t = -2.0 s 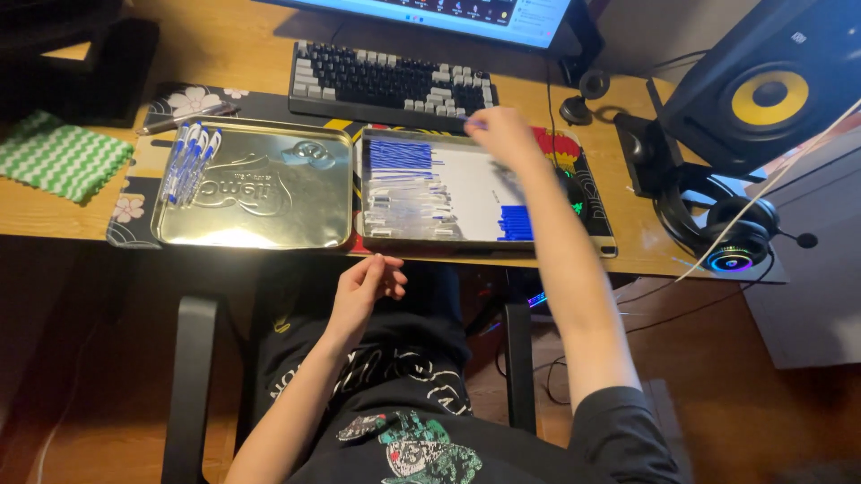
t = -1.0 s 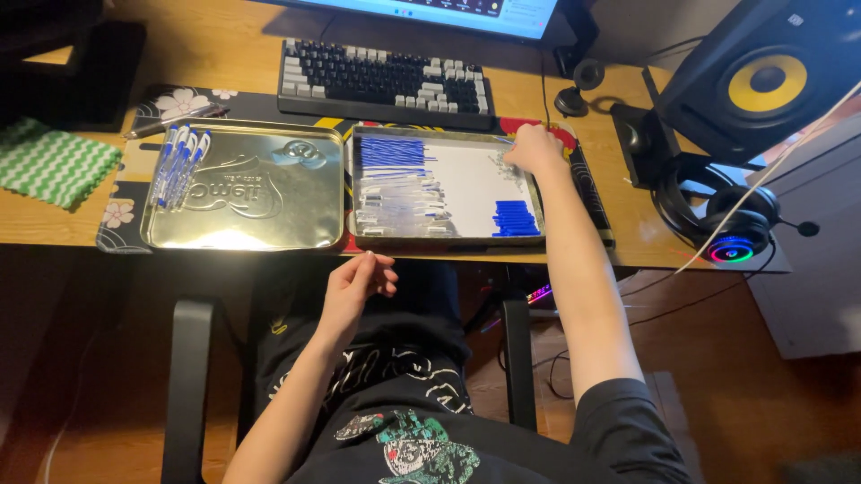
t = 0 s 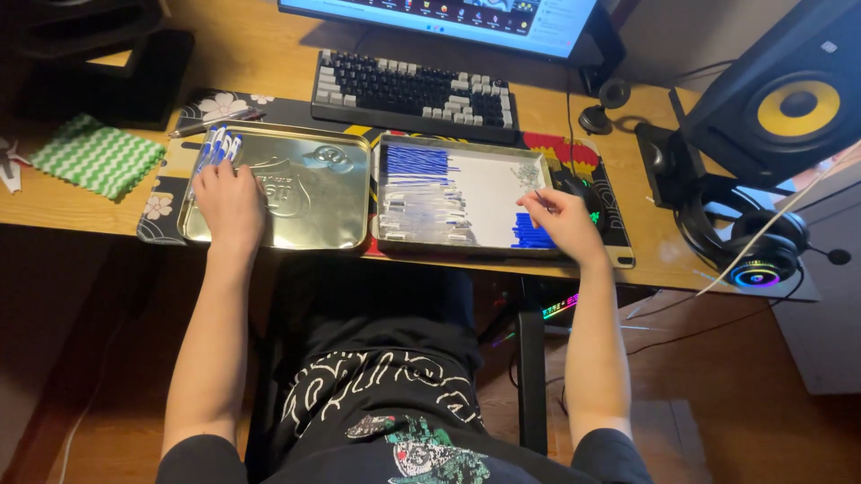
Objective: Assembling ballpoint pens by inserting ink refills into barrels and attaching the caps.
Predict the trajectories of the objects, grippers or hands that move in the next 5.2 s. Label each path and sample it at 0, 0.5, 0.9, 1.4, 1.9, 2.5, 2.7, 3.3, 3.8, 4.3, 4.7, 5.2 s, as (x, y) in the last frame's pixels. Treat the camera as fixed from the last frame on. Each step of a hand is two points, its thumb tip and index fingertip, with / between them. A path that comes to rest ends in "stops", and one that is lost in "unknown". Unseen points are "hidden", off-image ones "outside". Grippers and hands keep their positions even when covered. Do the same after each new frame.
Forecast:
blue ink refill: (541, 202) (571, 259) (539, 264) (460, 287) (460, 290) (446, 295) (465, 280) (465, 267) (479, 282) (548, 245) hidden hidden
clear pen barrel with white clip: hidden (237, 173) (293, 179) (400, 256) (403, 269) (404, 266) (413, 276) (423, 276) (434, 288) (447, 303) stops
blue pen clicker cap: hidden (239, 156) (307, 159) (411, 236) (387, 237) (379, 237) (402, 254) (428, 271) (446, 277) (518, 231) (535, 233) (538, 235)
left hand: (255, 183)/(244, 182) (247, 187)/(236, 171) (294, 217)/(294, 176) (410, 267)/(400, 247) (399, 260)/(402, 246) (397, 259)/(395, 245) (414, 273)/(414, 260) (427, 288)/(426, 276) (439, 300)/(432, 291) (447, 310)/(449, 303) stops
right hand: (525, 203)/(521, 207) (570, 248)/(543, 238) (543, 248)/(511, 248) (441, 270)/(419, 270) (438, 274)/(418, 266) (427, 279)/(412, 269) (445, 270)/(425, 268) (451, 266)/(433, 258) (439, 277)/(435, 272) (517, 232)/(514, 229) (536, 236)/(532, 231) (535, 239)/(535, 235)

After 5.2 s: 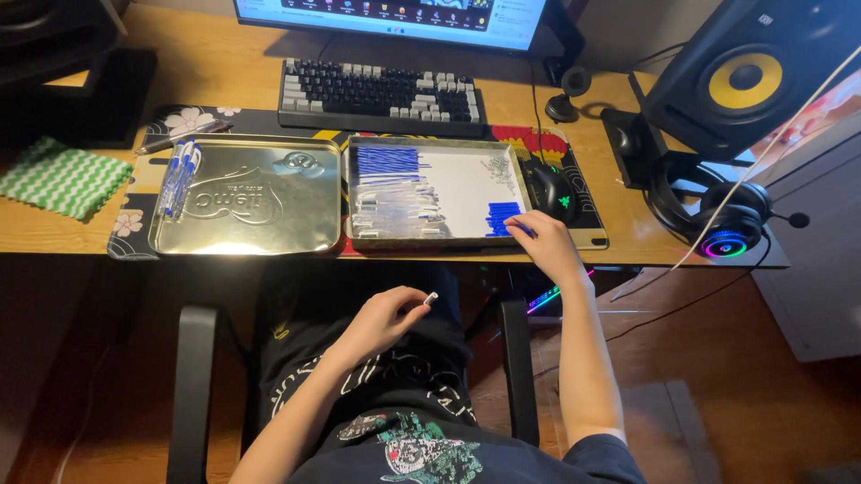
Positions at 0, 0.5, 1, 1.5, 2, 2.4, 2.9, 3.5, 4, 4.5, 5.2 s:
blue ink refill: hidden hidden hidden hidden (462, 256) (545, 206) (430, 193) (418, 207) (426, 204) (440, 198) (486, 167)
clear pen barrel with white clip: (428, 300) (420, 292) (408, 290) (410, 269) (428, 256) (508, 183) (410, 191) (398, 213) hidden hidden hidden
blue ink refill: hidden hidden hidden hidden (415, 283) (429, 268) (436, 278) (429, 266) (405, 245) stops
left hand: (427, 307)/(428, 300) (420, 300)/(422, 293) (402, 282)/(398, 252) (376, 262)/(381, 248) (413, 282)/(419, 278) (415, 288)/(421, 288) (422, 296)/(427, 294) (416, 288)/(421, 287) (396, 273)/(402, 271) stops
right hand: (509, 229)/(508, 225) (509, 225)/(507, 222) (438, 292)/(430, 289) (443, 288)/(436, 276) (423, 262)/(421, 250) (503, 192)/(491, 173) (419, 206)/(412, 180) (405, 220)/(407, 210) (408, 205)/(391, 201) (421, 203)/(411, 196) (490, 178)/(482, 179)

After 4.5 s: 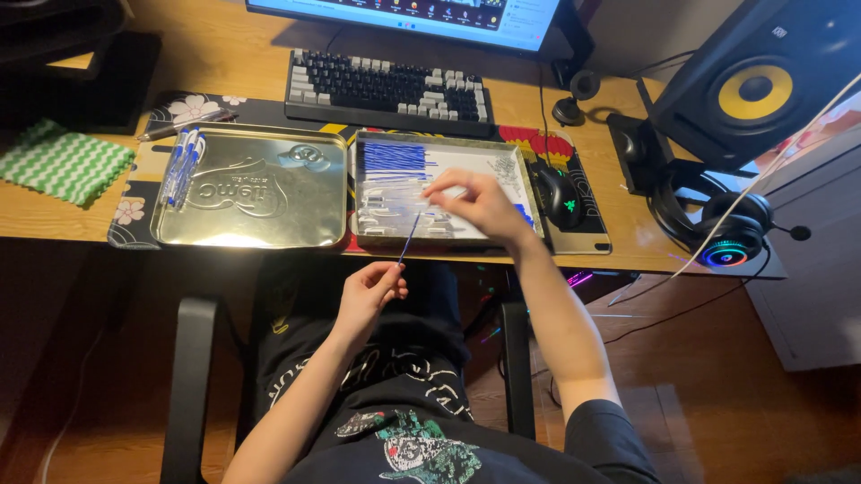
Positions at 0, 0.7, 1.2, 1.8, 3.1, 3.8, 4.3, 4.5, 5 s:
blue ink refill: (451, 196) (492, 167) (447, 172) hidden (441, 169) (457, 163) (489, 156) (502, 153) (536, 146)
blue ink refill: (408, 241) (407, 238) (402, 235) (376, 252) hidden hidden hidden hidden hidden
left hand: (398, 267)/(404, 266) (399, 268)/(404, 267) (397, 267)/(403, 264) (381, 262)/(392, 259) (378, 262)/(393, 264) (381, 262)/(396, 265) (382, 262)/(395, 264) (376, 260)/(391, 262) (260, 191)/(260, 188)
right hand: (431, 200)/(422, 193) (496, 178)/(488, 179) (446, 175)/(439, 173) (372, 256)/(369, 248) (432, 189)/(448, 180) (448, 184)/(450, 181) (501, 174)/(503, 172) (511, 159)/(512, 161) (529, 149)/(527, 152)

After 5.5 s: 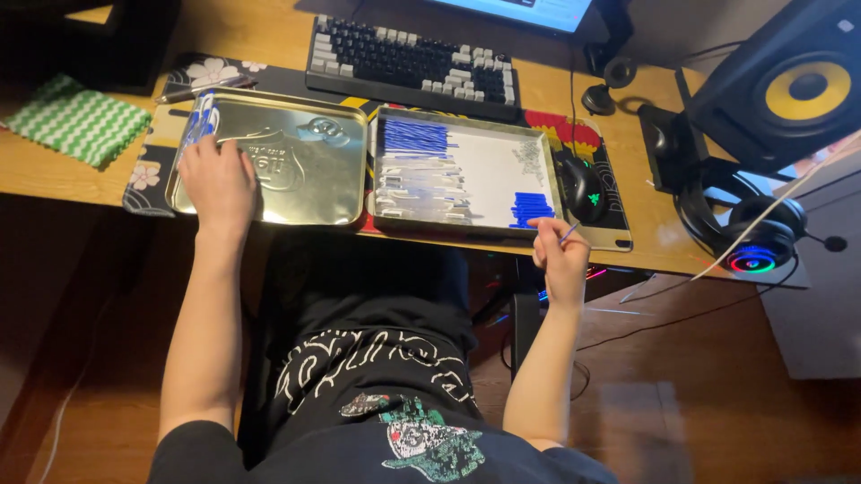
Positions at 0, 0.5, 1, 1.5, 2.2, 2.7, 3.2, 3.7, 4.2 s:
blue ink refill: (565, 237) (523, 248) (469, 261) (464, 268) (452, 277) (478, 267) (468, 251) (471, 261) (539, 259)
clear pen barrel with white clip: hidden (249, 132) (418, 239) (407, 238) (409, 250) (421, 261) (426, 259) (430, 267) (441, 269)
blue pen clicker cap: hidden (263, 104) (435, 223) (406, 215) (382, 211) (402, 238) (432, 250) (438, 259) (495, 248)
left hand: (243, 159)/(235, 150) (249, 157)/(243, 133) (415, 255)/(414, 235) (408, 245)/(409, 229) (408, 245)/(401, 226) (426, 263)/(425, 252) (436, 273)/(427, 263) (435, 277)/(426, 268) (440, 282)/(445, 273)
right hand: (542, 220)/(530, 222) (500, 238)/(487, 243) (470, 246)/(439, 254) (442, 255)/(423, 253) (431, 261)/(417, 254) (455, 257)/(433, 258) (453, 250)/(434, 244) (436, 265)/(438, 255) (505, 240)/(500, 237)

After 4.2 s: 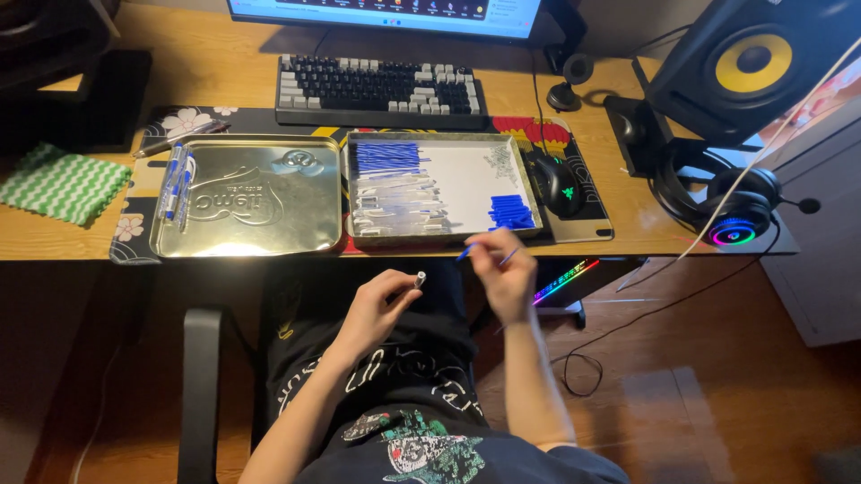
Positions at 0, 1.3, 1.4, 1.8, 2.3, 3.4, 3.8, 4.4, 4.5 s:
blue ink refill: (507, 258) (447, 298) (443, 300) (473, 280) (508, 256) (563, 191) (494, 195) (422, 200) (423, 198)
clear pen barrel with white clip: (418, 280) (415, 284) (413, 280) (420, 282) (455, 271) (508, 167) (417, 186) (405, 213) (405, 214)
left hand: (418, 292)/(423, 284) (415, 288)/(417, 264) (413, 284)/(413, 260) (398, 274)/(415, 272) (413, 287)/(426, 293) (431, 307)/(445, 308) (433, 310)/(447, 311) (430, 304)/(443, 305) (428, 301)/(441, 302)
right hand: (472, 244)/(468, 241) (443, 281)/(438, 280) (427, 306)/(424, 300) (436, 291)/(432, 289) (469, 268)/(469, 256) (532, 181)/(511, 177) (437, 198)/(435, 186) (413, 216)/(411, 208) (413, 214)/(412, 205)

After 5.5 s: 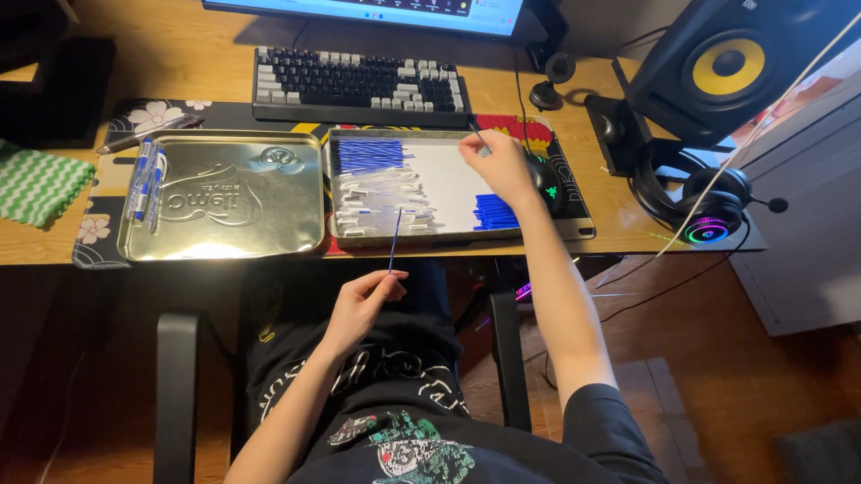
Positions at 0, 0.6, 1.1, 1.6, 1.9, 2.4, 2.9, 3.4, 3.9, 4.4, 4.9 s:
blue ink refill: (480, 137) (485, 138) (417, 171) hidden hidden hidden hidden (465, 138) (496, 174) (537, 222) (486, 252)
blue ink refill: (394, 242) (393, 240) (373, 238) (363, 207) (383, 130) hidden hidden hidden hidden hidden hidden
clear pen with blue clicker: hidden hidden hidden hidden hidden hidden hidden hidden hidden (174, 185) (280, 199)
left hand: (395, 277)/(409, 274) (395, 278)/(408, 276) (382, 271)/(398, 266) (368, 264)/(379, 246) (369, 265)/(389, 263) (369, 265)/(388, 265) (372, 266)/(391, 267) (371, 267)/(389, 267) (210, 202)/(206, 193) (176, 200)/(170, 210) (278, 228)/(276, 204)
right hand: (460, 150)/(460, 143) (488, 148)/(489, 150) (413, 181)/(400, 177) (365, 215)/(358, 204) (402, 143)/(399, 140) (440, 157)/(444, 161) (463, 151)/(463, 152) (462, 147)/(460, 150) (486, 159)/(479, 183) (522, 227)/(501, 226) (496, 231)/(471, 233)

